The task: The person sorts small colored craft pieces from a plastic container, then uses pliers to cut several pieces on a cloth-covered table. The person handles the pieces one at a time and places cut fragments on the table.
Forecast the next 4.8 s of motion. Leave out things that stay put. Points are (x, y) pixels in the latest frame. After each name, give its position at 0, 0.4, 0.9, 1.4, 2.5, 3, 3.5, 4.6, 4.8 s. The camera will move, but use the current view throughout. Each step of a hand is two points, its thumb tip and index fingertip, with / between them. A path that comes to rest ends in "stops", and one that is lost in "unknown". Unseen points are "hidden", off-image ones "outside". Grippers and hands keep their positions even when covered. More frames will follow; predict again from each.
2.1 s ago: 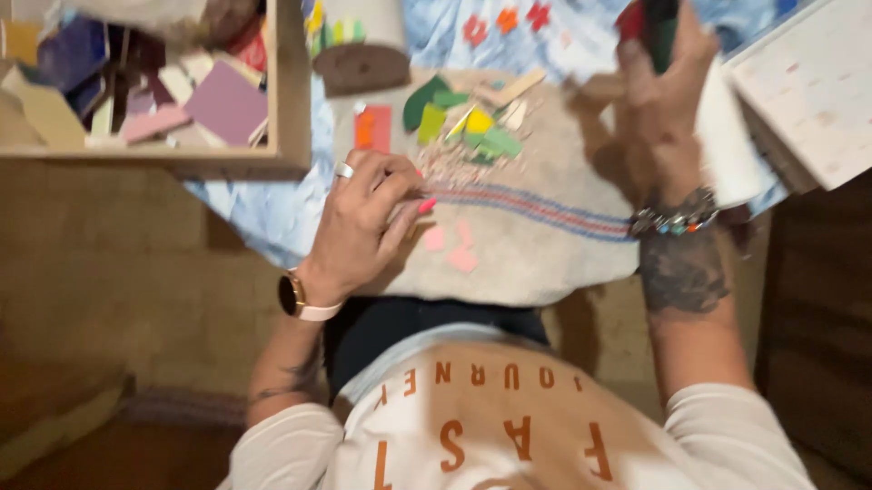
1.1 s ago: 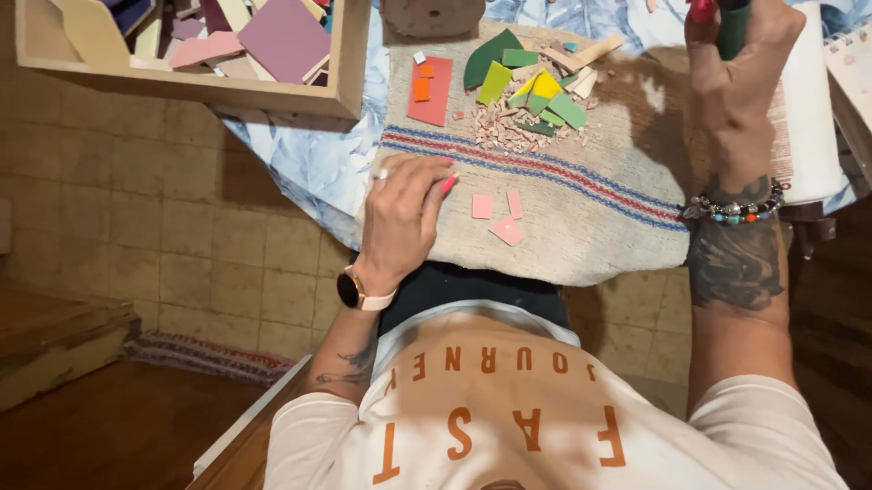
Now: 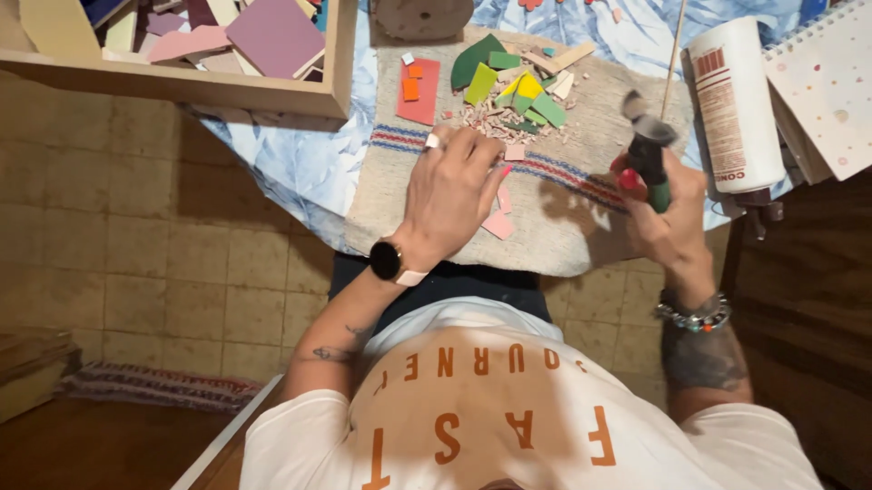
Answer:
green-handled tile pliers: (649, 150) (658, 160) (623, 162) (557, 162) (549, 174) (551, 168) (550, 168) (534, 162) (536, 163)
small pink tile piece: (515, 152) (518, 161) (517, 163) (486, 175) (482, 182) (483, 180) (463, 185) hidden hidden
left hand: (499, 167)/(496, 150) (497, 156)/(509, 154) (506, 170)/(510, 159) (484, 180)/(480, 162) (479, 185)/(476, 167) (457, 168)/(484, 151) (449, 160)/(494, 157) (499, 169)/(505, 107) (497, 170)/(508, 108)
right hand: (620, 180)/(613, 173) (620, 187)/(598, 182) (600, 188)/(597, 175) (578, 190)/(590, 170) (587, 191)/(601, 186) (602, 189)/(605, 190) (595, 182)/(603, 188) (501, 179)/(530, 144) (507, 176)/(534, 148)

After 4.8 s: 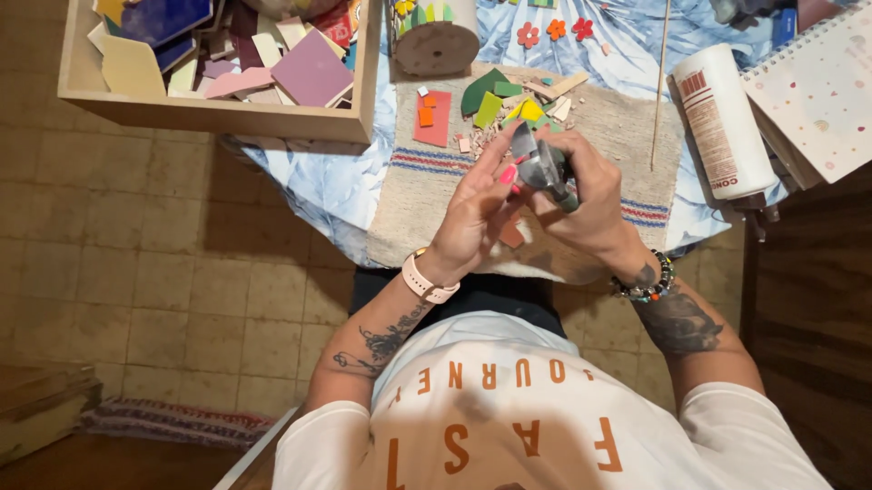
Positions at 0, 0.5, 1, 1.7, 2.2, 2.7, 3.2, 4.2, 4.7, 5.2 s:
green-handled tile pliers: (544, 166) (580, 144) (583, 65) (555, 104) (550, 108) stops
small pink tile piece: hidden (545, 154) (532, 119) (514, 68) (517, 77) (512, 81) stops
left hand: (509, 173)/(516, 121) (537, 161)/(536, 165) (520, 46)/(516, 77) (511, 64)/(499, 92) (516, 74)/(501, 100) (509, 75)/(501, 100) stops
right hand: (518, 180)/(541, 152) (535, 168)/(563, 153) (583, 92)/(584, 73) (578, 131)/(571, 100) (576, 135)/(567, 104) (573, 139)/(572, 113) (575, 134)/(574, 108) (565, 136)/(574, 112) (571, 128)/(571, 106) (572, 137)/(571, 114)

